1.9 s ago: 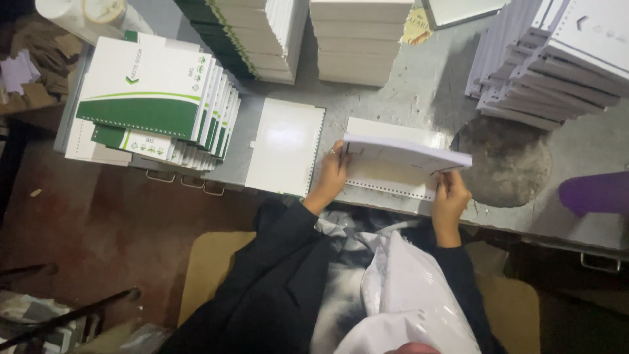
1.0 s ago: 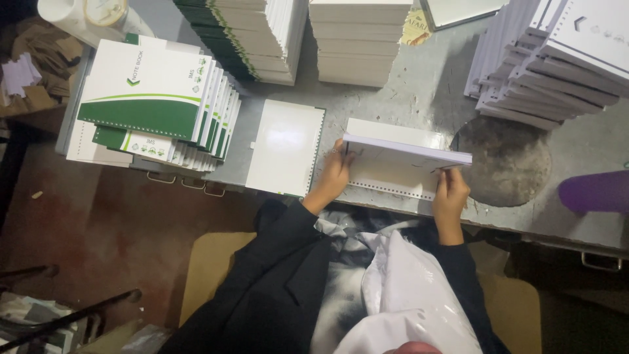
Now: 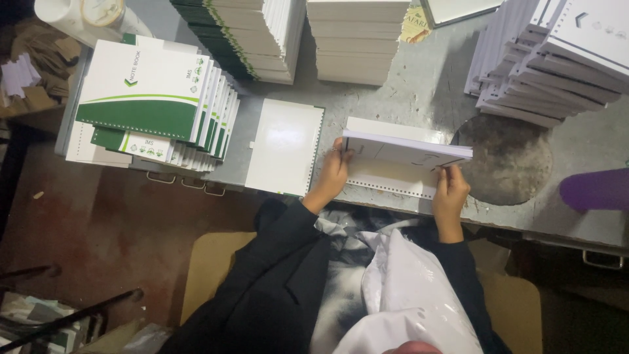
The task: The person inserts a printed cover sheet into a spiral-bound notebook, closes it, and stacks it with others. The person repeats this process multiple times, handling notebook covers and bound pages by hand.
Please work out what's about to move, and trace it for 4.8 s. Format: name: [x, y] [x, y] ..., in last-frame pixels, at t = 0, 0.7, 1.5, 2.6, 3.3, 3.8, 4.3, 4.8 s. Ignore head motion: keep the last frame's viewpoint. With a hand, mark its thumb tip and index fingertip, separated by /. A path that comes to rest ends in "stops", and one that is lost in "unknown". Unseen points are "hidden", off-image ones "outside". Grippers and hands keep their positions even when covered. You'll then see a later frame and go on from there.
left hand: [355, 149]/[358, 141] [350, 151]/[355, 140] [348, 150]/[353, 142] [348, 160]/[343, 147] stops
right hand: [447, 174]/[445, 162] [446, 173]/[445, 162] [450, 172]/[449, 161] [433, 171]/[440, 165] [435, 175]/[443, 165] stops

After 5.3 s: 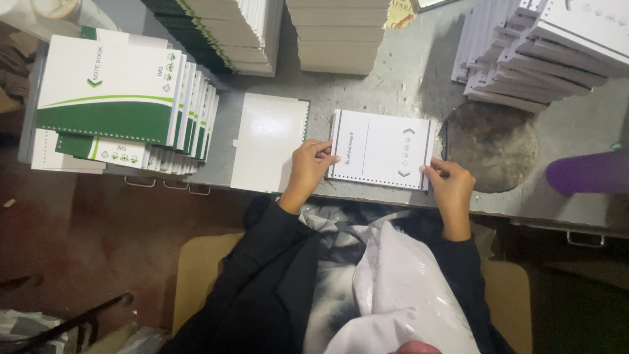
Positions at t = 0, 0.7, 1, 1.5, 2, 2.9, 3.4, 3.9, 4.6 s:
green and white notebook front cover: [270, 144] [270, 144] [270, 144] [270, 144] [270, 144] [270, 143] [289, 139] [374, 120] [391, 128]
left hand: [338, 159]/[330, 143] [337, 158]/[330, 142] [336, 157]/[329, 143] [334, 153]/[328, 143] [333, 152]/[328, 144] [237, 185]/[239, 205] [207, 178]/[228, 191] [294, 160]/[299, 145] [326, 153]/[321, 138]
right hand: [425, 168]/[433, 160] [425, 166]/[433, 159] [427, 164]/[433, 159] [425, 165]/[432, 160] [425, 166]/[431, 161] [277, 222]/[267, 185] [320, 177]/[309, 167] [422, 157]/[423, 144] [432, 155]/[446, 141]

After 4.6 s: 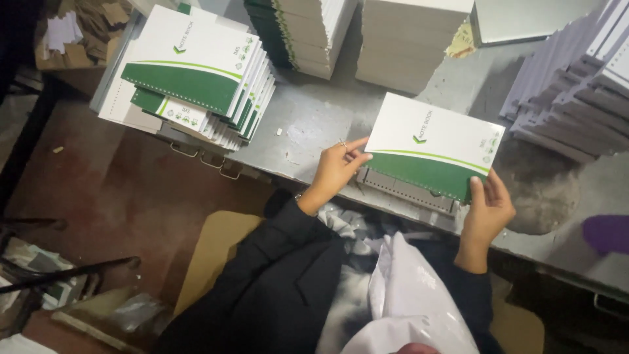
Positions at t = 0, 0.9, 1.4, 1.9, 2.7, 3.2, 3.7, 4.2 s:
green and white notebook front cover: [432, 148] [422, 164] stops
left hand: [369, 156]/[366, 141] [369, 165]/[368, 157] stops
right hand: [472, 179]/[489, 167] [462, 187]/[473, 177] stops

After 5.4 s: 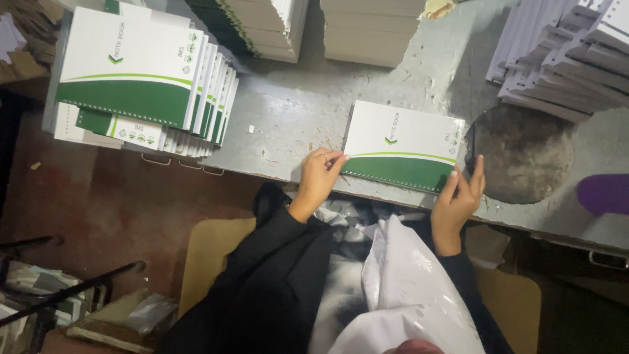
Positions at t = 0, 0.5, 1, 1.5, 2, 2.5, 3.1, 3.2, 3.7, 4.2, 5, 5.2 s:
green and white notebook front cover: [403, 147] [402, 146] [398, 159] [398, 160] [398, 160] [397, 162] [397, 162] [397, 162] [397, 160] [398, 160] [398, 174] [401, 175]
left hand: [348, 157]/[343, 155] [344, 155]/[343, 156] [340, 167]/[337, 164] [340, 168]/[337, 164] [340, 168]/[337, 164] [338, 193]/[347, 204] [352, 199]/[362, 215] [349, 193]/[354, 198] [383, 178]/[387, 156] [385, 178]/[389, 156] [379, 191]/[388, 169] [376, 187]/[384, 161]
right hand: [455, 173]/[454, 166] [458, 177]/[453, 166] [452, 193]/[447, 180] [442, 195]/[445, 183] [441, 195]/[447, 182] [438, 216]/[425, 215] [434, 207]/[419, 214] [439, 207]/[419, 214] [445, 215]/[428, 214] [448, 213]/[427, 212] [416, 213]/[422, 207] [419, 217]/[431, 205]

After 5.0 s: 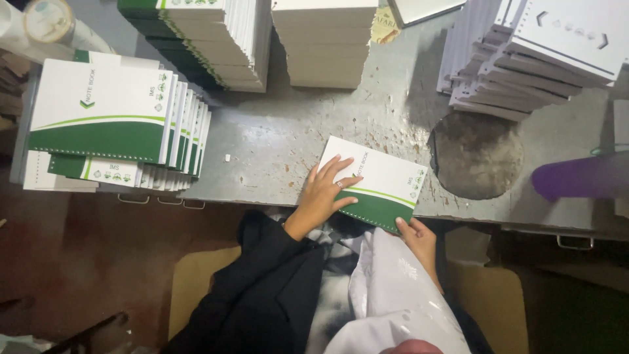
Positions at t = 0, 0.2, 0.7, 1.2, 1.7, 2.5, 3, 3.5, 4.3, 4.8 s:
block of punched white pages: hidden hidden hidden hidden hidden [350, 132] [364, 161] [365, 159] hidden hidden
green and white notebook front cover: [371, 185] [374, 185] [368, 183] [339, 177] [324, 177] [352, 156] [365, 168] [365, 166] [349, 157] [355, 156]
left hand: [356, 203]/[361, 181] [352, 199]/[356, 174] [327, 184]/[322, 177] [283, 186]/[285, 173] [264, 187]/[264, 179] [295, 169]/[292, 156] [311, 170]/[305, 148] [310, 170]/[308, 153] [297, 167]/[298, 158] [281, 165]/[300, 157]
right hand: [394, 220]/[399, 214] [397, 223]/[407, 211] [405, 223]/[416, 210] [377, 210]/[385, 216] [362, 211]/[364, 186] [385, 184]/[389, 168] [401, 178]/[402, 168] [396, 178]/[401, 168] [396, 187]/[399, 170] [400, 188]/[404, 169]

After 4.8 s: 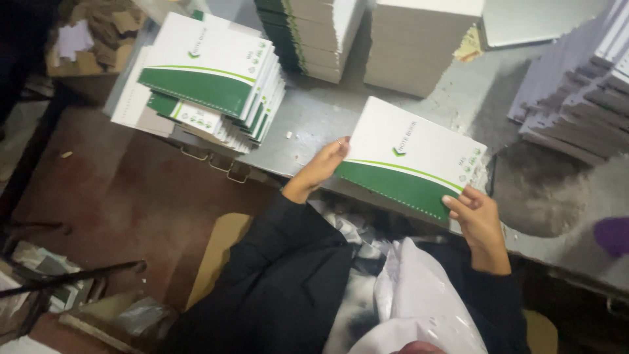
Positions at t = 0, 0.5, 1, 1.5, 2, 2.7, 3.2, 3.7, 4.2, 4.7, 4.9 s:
green and white notebook front cover: [412, 157] [390, 140] [337, 185] [232, 124] [202, 52] [186, 55] [191, 55] [193, 54] [195, 54] [194, 62] [193, 64]
left hand: [347, 144]/[363, 143] [348, 154]/[342, 139] [298, 167]/[310, 149] [158, 104]/[186, 101] [155, 94]/[172, 105] [153, 98]/[162, 100] [151, 100]/[158, 99] [151, 97]/[157, 96] [153, 98]/[160, 97] [156, 102]/[167, 103] [155, 103]/[165, 105]
right hand: [447, 201]/[455, 185] [413, 198]/[422, 184] [374, 177]/[359, 165] [263, 120]/[265, 104] [242, 57]/[261, 53] [211, 57]/[238, 63] [234, 123]/[221, 104] [232, 122]/[220, 109] stops

